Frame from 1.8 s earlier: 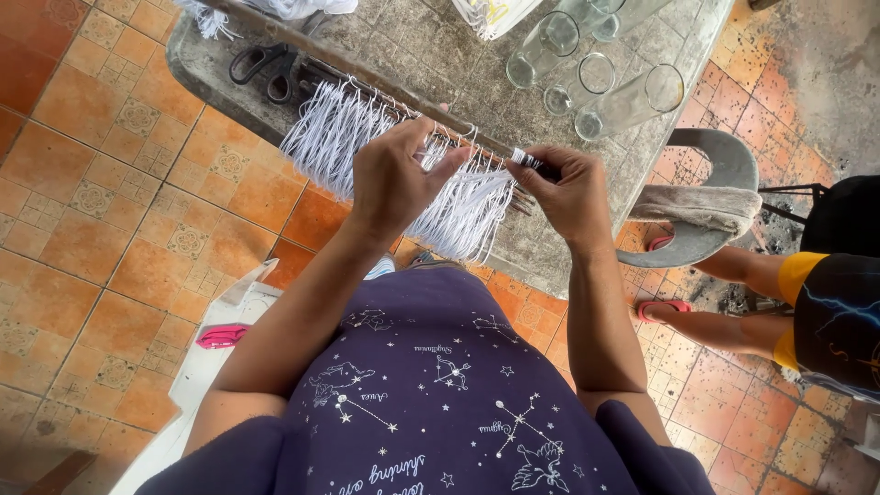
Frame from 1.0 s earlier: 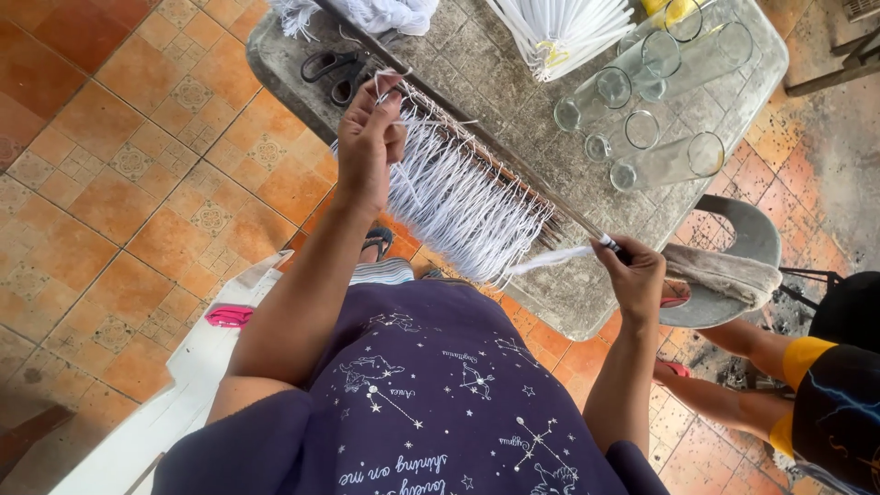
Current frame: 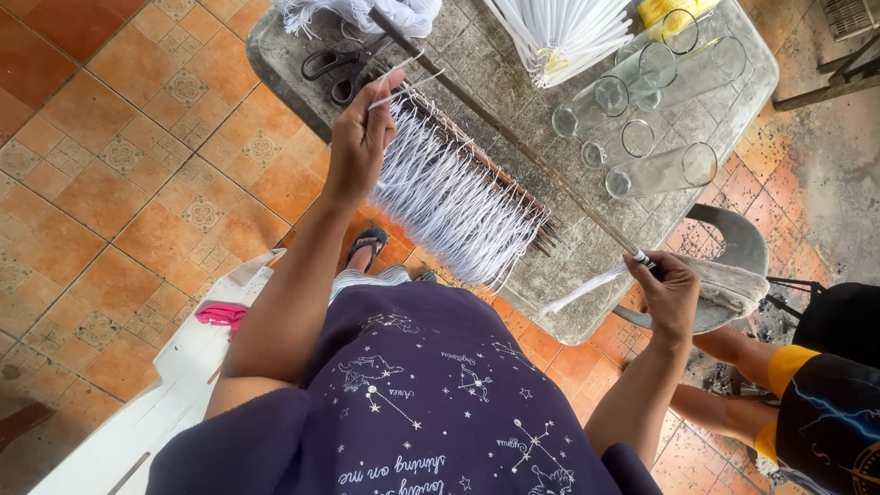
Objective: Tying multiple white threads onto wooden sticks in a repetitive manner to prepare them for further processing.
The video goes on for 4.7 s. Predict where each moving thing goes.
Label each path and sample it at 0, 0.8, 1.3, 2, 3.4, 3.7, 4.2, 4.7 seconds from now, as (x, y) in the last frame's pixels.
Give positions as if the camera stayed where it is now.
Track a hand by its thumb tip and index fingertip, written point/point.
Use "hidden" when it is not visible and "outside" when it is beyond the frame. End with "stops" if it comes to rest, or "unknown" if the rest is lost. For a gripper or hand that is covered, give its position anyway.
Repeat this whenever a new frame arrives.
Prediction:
long wooden stick: (509, 139) (463, 91) (447, 99) (482, 111) (511, 102) (471, 97) (475, 120) (453, 104)
small bunch of white threads: (584, 289) (555, 232) (537, 212) (569, 240) (570, 237) (546, 223) (543, 229) (545, 233)
left hand: (384, 99)/(403, 76) (567, 221)/(569, 212) (530, 194)/(541, 202) (432, 82)/(424, 87) (405, 224)/(388, 220) (565, 228)/(566, 203) (480, 153)/(497, 159) (407, 119)/(411, 117)
right hand: (626, 258)/(631, 259) (575, 219)/(582, 206) (547, 213)/(552, 208) (588, 228)/(591, 227) (602, 234)/(604, 230) (568, 215)/(570, 212) (571, 223)/(577, 223) (583, 227)/(589, 226)

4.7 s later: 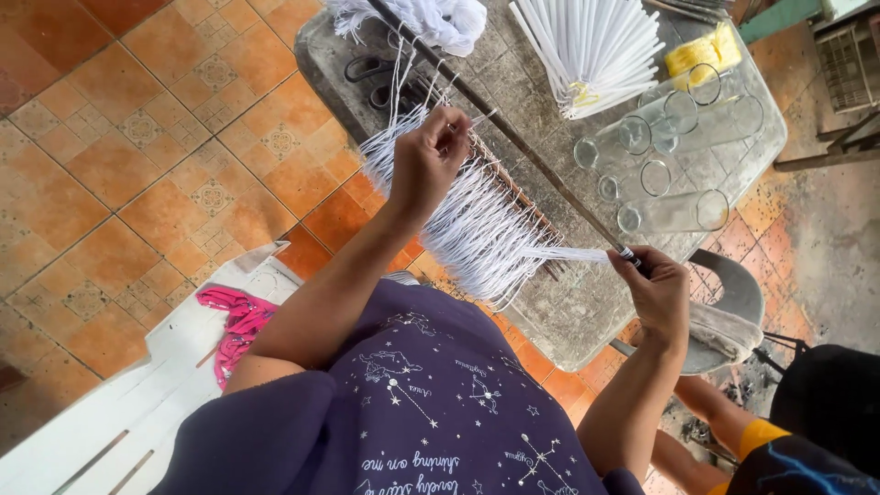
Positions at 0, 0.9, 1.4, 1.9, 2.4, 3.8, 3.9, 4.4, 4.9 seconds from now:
long wooden stick: (498, 121) (508, 112) (509, 121) (502, 130) (532, 112) (492, 122) (511, 121) (515, 122) (518, 119)
small bunch of white threads: (569, 254) (569, 256) (569, 256) (568, 257) (585, 257) (554, 240) (550, 245) (570, 248) (572, 247)
left hand: (461, 129)/(465, 128) (479, 141)/(478, 138) (485, 157)/(487, 153) (495, 145)/(481, 131) (454, 164)/(451, 164) (557, 213)/(560, 221) (536, 189)/(540, 205) (471, 105)/(486, 121) (484, 113)/(487, 114)
right hand: (608, 253)/(614, 253) (606, 253)/(612, 257) (608, 255)/(613, 257) (606, 257)/(611, 259) (624, 260)/(635, 249) (581, 238)/(585, 244) (591, 242)/(592, 245) (605, 248)/(611, 251) (606, 247)/(612, 251)

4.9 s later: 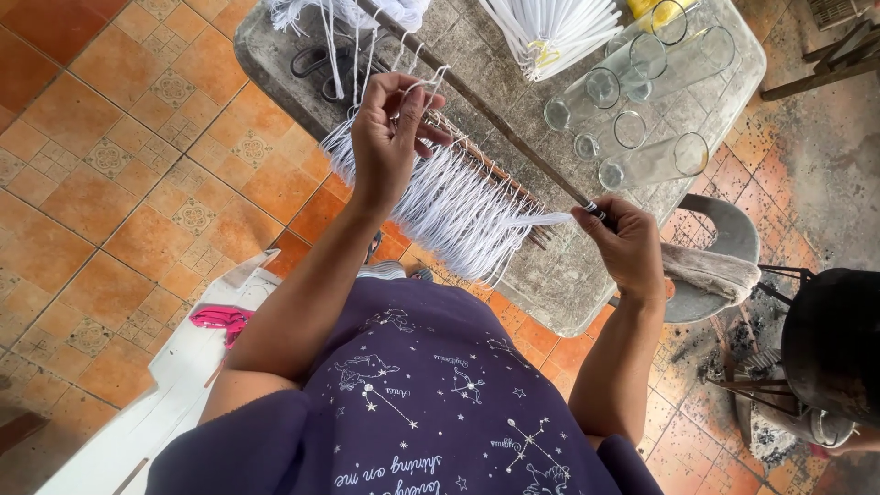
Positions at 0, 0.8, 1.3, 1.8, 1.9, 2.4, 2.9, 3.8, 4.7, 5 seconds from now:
long wooden stick: (465, 92) (466, 105) (477, 96) (475, 96) (469, 99) (524, 84) (460, 94) (451, 104) (450, 106) (457, 102)
small bunch of white threads: (542, 219) (546, 219) (550, 215) (546, 219) (548, 220) (559, 201) (542, 213) (532, 211) (530, 216) (522, 202)
left hand: (418, 94)/(422, 94) (457, 128)/(433, 85) (457, 139)/(458, 137) (453, 140)/(453, 149) (433, 132)/(436, 139) (408, 228)/(398, 235) (545, 197)/(550, 202) (537, 209)/(534, 185) (546, 217)/(548, 211) (477, 151)/(492, 154)
right hand: (575, 214)/(582, 216) (581, 215)/(588, 216) (586, 209)/(591, 212) (585, 210)/(588, 213) (586, 214)/(591, 215) (601, 204)/(606, 198) (564, 202)/(568, 201) (555, 206)/(559, 203) (553, 210)/(559, 204) (559, 215)/(567, 202)

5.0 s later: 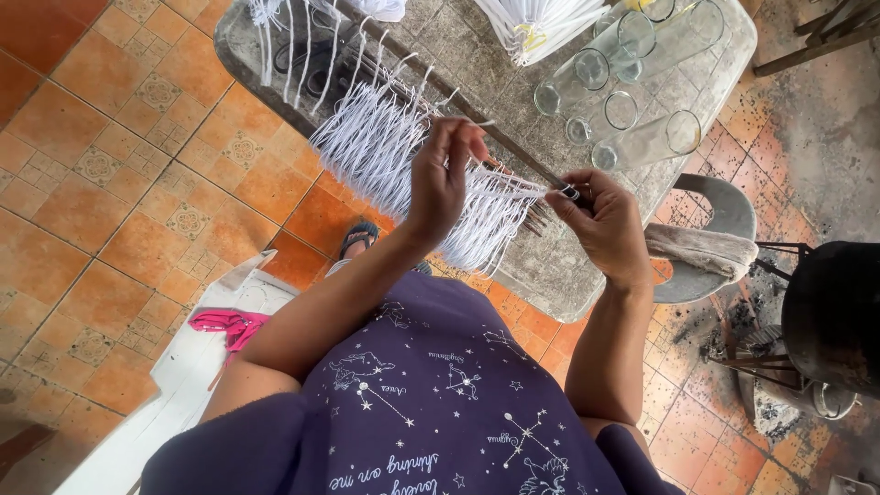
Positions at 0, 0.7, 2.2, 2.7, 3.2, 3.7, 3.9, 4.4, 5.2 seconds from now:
long wooden stick: (440, 87) (428, 86) (402, 86) (374, 78) (369, 92) (328, 111) (350, 101) (407, 178) (451, 177)
left hand: (463, 135)/(478, 138) (470, 147)/(481, 149) (485, 165)/(497, 185) (447, 219)/(443, 216) (512, 195)/(526, 147) (493, 206)/(501, 192) (432, 253)/(431, 251) (427, 203)/(426, 166) (436, 165)/(438, 163)
right hand: (549, 197)/(557, 184) (548, 197)/(553, 186) (516, 192)/(531, 174) (580, 157)/(578, 165) (601, 154)/(578, 172) (608, 155)/(575, 174) (594, 177)/(598, 174) (616, 227)/(617, 230) (490, 247)/(450, 246)

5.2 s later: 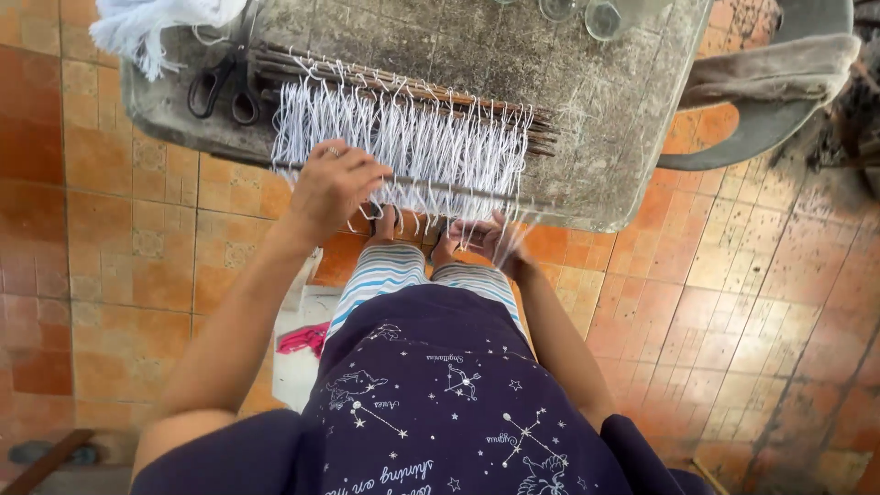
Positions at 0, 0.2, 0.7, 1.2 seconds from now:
long wooden stick: (410, 182) (386, 113) (392, 90) (392, 86)
left hand: (387, 179)/(389, 173) (383, 114)/(385, 110) (386, 91)/(383, 88) (378, 88)/(380, 63)
right hand: (496, 209)/(455, 223) (479, 231)/(459, 234) (537, 149)/(546, 144) (522, 129)/(522, 105)

